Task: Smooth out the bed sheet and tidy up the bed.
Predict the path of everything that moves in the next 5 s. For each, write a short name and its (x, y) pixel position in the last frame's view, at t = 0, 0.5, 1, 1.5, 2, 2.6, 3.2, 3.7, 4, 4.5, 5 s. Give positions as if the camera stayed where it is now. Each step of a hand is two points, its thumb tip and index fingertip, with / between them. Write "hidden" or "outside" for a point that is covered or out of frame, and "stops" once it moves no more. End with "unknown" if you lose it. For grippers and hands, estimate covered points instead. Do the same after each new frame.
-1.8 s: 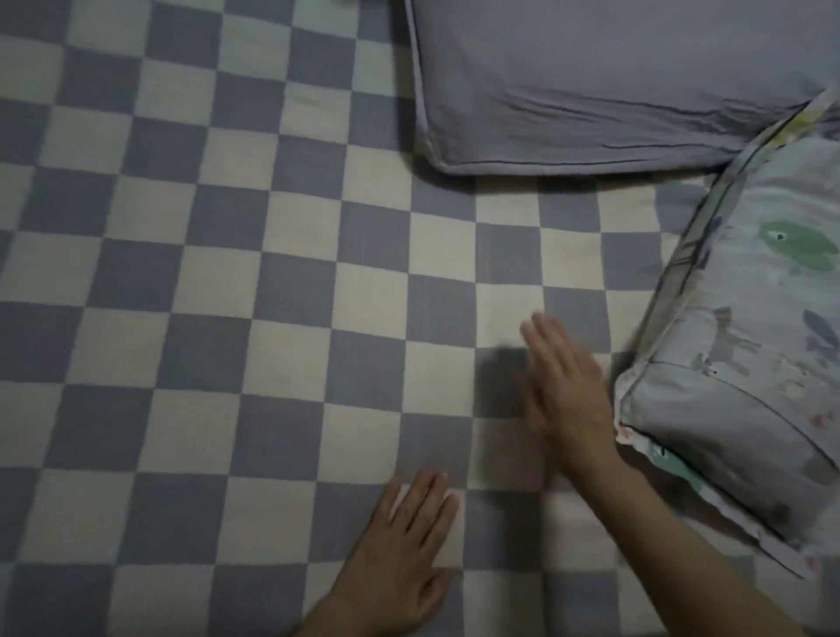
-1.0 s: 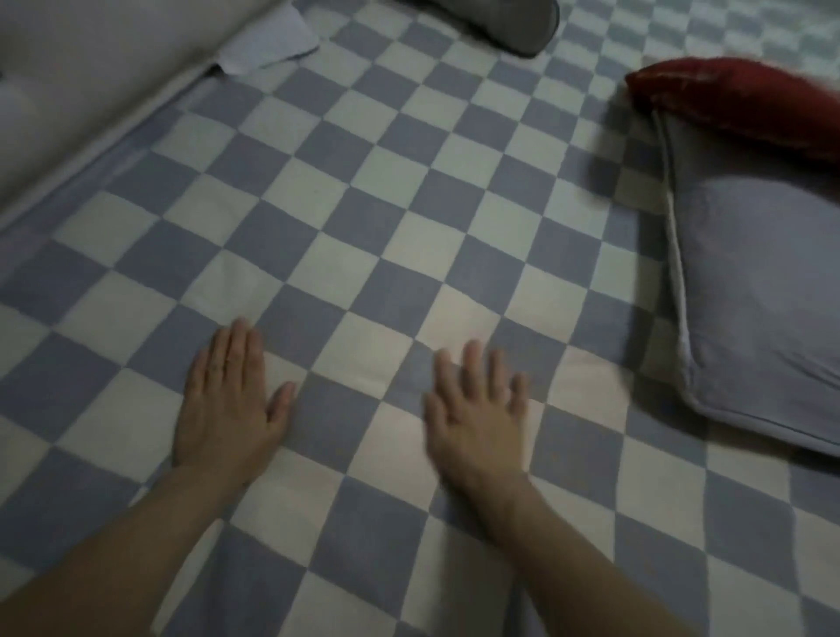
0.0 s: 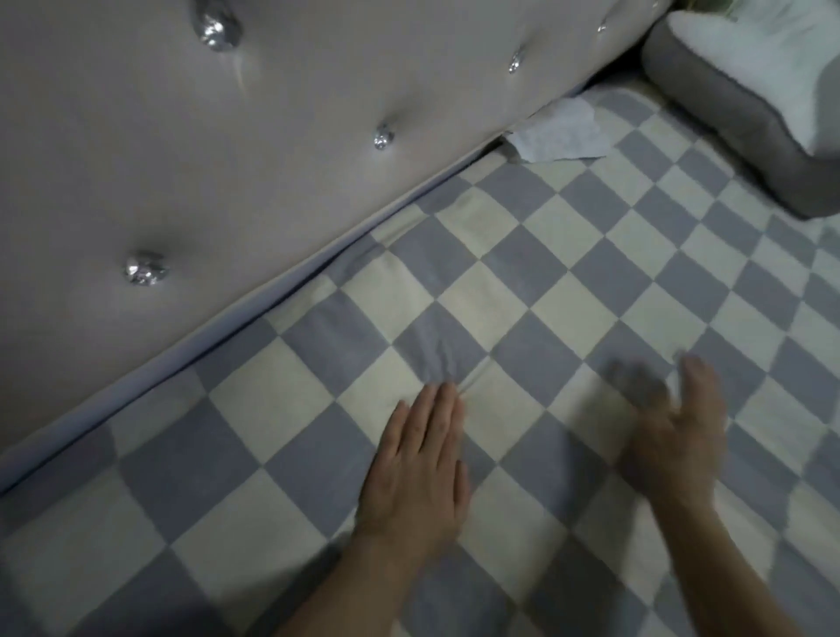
large grey and white patterned pillow: outside outside outside outside outside outside outside outside outside outside (581, 443)
left hand: (460, 453)/(444, 392) (182, 465)/(167, 416) outside outside/(524, 599) outside outside unknown
right hand: (611, 364)/(624, 345) (315, 590)/(315, 508) outside outside outside outside unknown

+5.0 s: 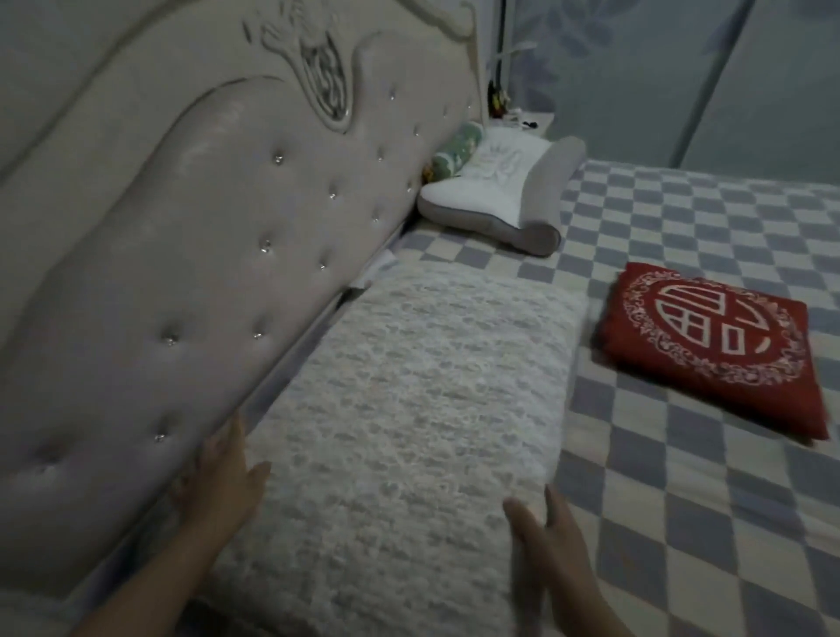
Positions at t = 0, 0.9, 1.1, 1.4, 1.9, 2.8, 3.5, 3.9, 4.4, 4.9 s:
large grey and white patterned pillow: (413, 440) (378, 425) (372, 432) (367, 433) (494, 444) stops
left hand: (266, 457)/(232, 412) (230, 439)/(212, 420) (201, 469)/(197, 434) (300, 452)/(300, 425) (575, 615)/(566, 568) outside unknown
right hand: (497, 494)/(520, 476) (437, 463)/(473, 436) (433, 458)/(476, 428) (414, 482)/(470, 459) outside/(586, 615) outside unknown

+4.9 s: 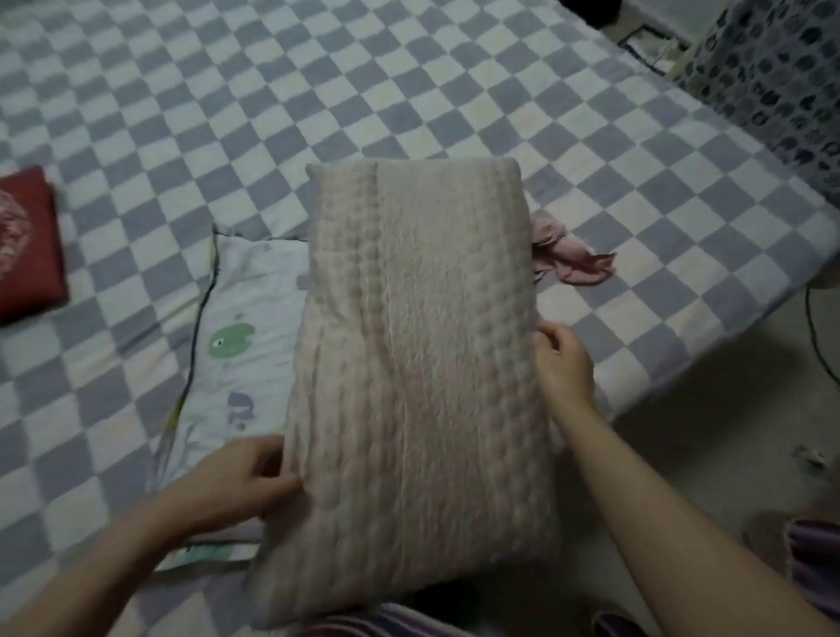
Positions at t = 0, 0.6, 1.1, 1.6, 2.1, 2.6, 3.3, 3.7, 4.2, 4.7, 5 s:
beige quilted pillow: (417, 374) (410, 381) (234, 476) outside outside outside outside stops
small animal-print pillow: (243, 374) (243, 374) (243, 374) (243, 374) (243, 374) (243, 374) (243, 374) (243, 374) (254, 397) (91, 447) (101, 471)
left hand: (312, 481)/(303, 475) (323, 381)/(311, 370) (11, 479)/(33, 486) outside outside outside outside (78, 539)/(95, 511) (226, 591)/(237, 487) outside outside
right hand: (540, 332)/(534, 324) (468, 356)/(493, 340) (300, 418)/(325, 380) outside outside outside outside (227, 475)/(250, 449) (279, 486)/(308, 485) outside (185, 398)/(194, 388)

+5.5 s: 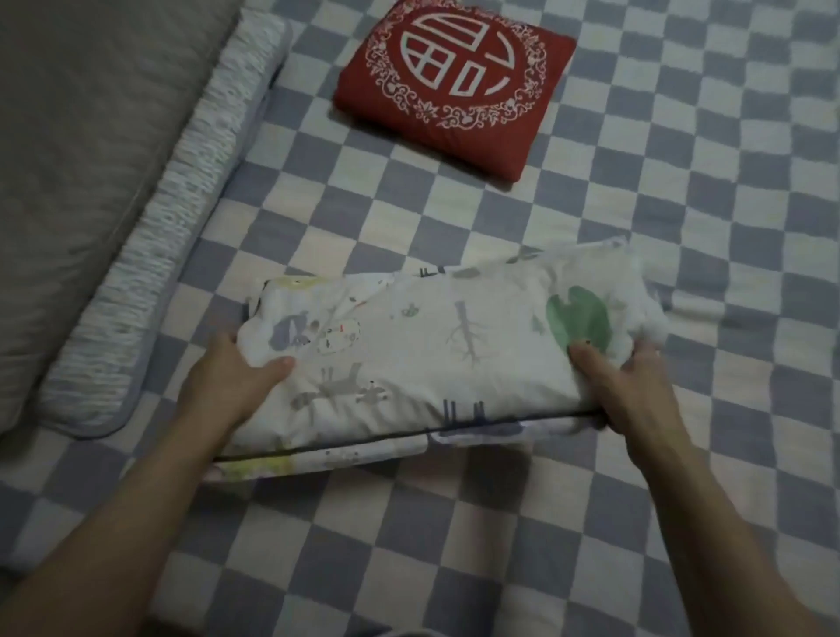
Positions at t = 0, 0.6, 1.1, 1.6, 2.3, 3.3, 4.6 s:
small animal-print pillow: (440, 361) (436, 373) (439, 383) (437, 389) outside hidden hidden
left hand: (294, 354)/(244, 331) (415, 332)/(408, 292) (362, 376)/(342, 335) (315, 354)/(289, 350) outside (339, 359)/(342, 349) (537, 289)/(539, 259)
right hand: (572, 342)/(599, 340) (425, 325)/(431, 286) (518, 365)/(538, 324) (560, 345)/(598, 353) outside (536, 407)/(587, 418) (592, 274)/(631, 260)

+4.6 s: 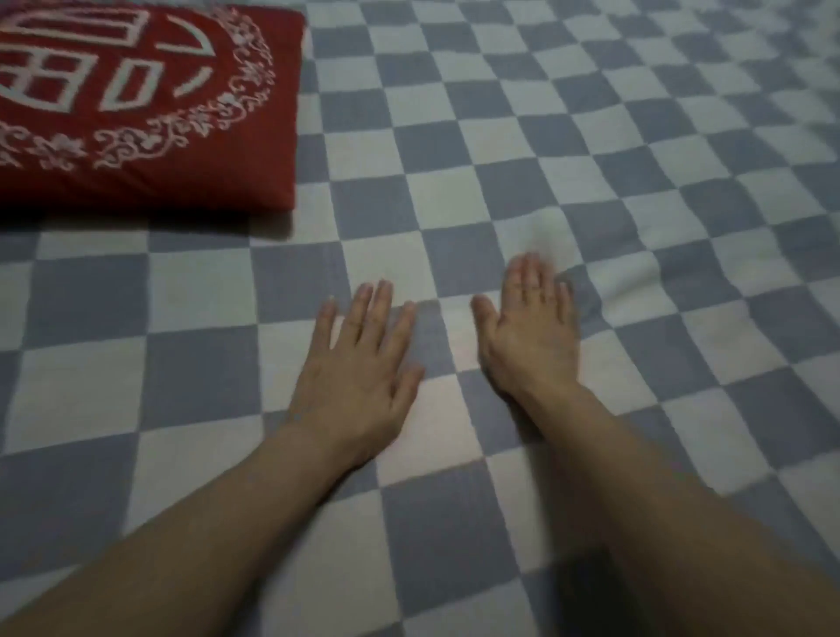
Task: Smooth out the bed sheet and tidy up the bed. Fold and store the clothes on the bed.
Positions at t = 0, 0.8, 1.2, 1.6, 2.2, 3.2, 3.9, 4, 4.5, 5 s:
pink shirt: hidden outside outside outside outside (635, 495) stops
left hand: (415, 358)/(397, 307) outside outside outside outside outside outside outside outside outside
right hand: (480, 293)/(518, 251) outside outside outside outside outside outside outside outside outside

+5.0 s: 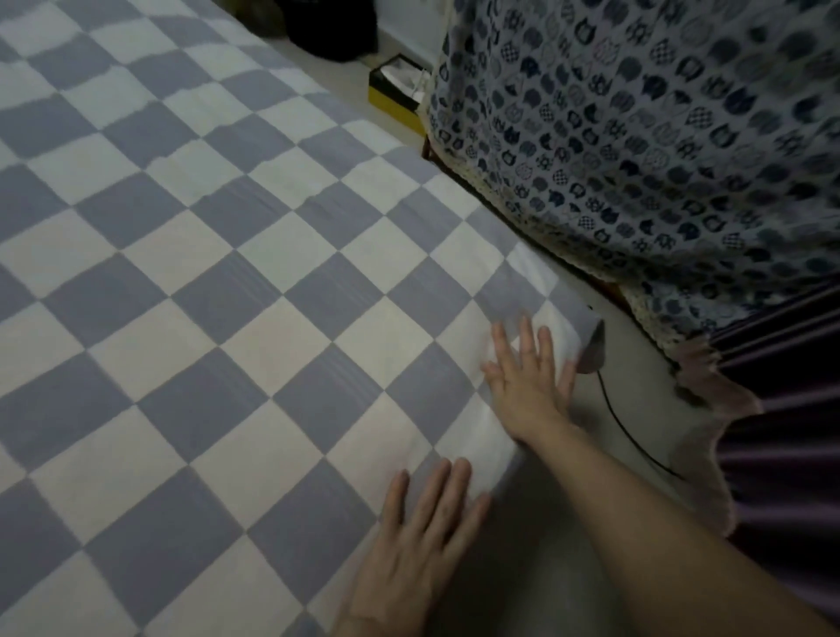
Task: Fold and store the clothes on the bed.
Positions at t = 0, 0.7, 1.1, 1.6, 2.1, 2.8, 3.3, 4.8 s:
left hand: (445, 544)/(470, 489) (525, 265)/(505, 244) (553, 297)/(539, 277) (241, 309)/(244, 295) (172, 319)/(148, 340) outside outside unknown
right hand: (488, 357)/(498, 318) (611, 351)/(605, 332) (555, 248)/(545, 247) (461, 224)/(470, 213) (211, 198)/(201, 153) (124, 307)/(121, 287) outside unknown

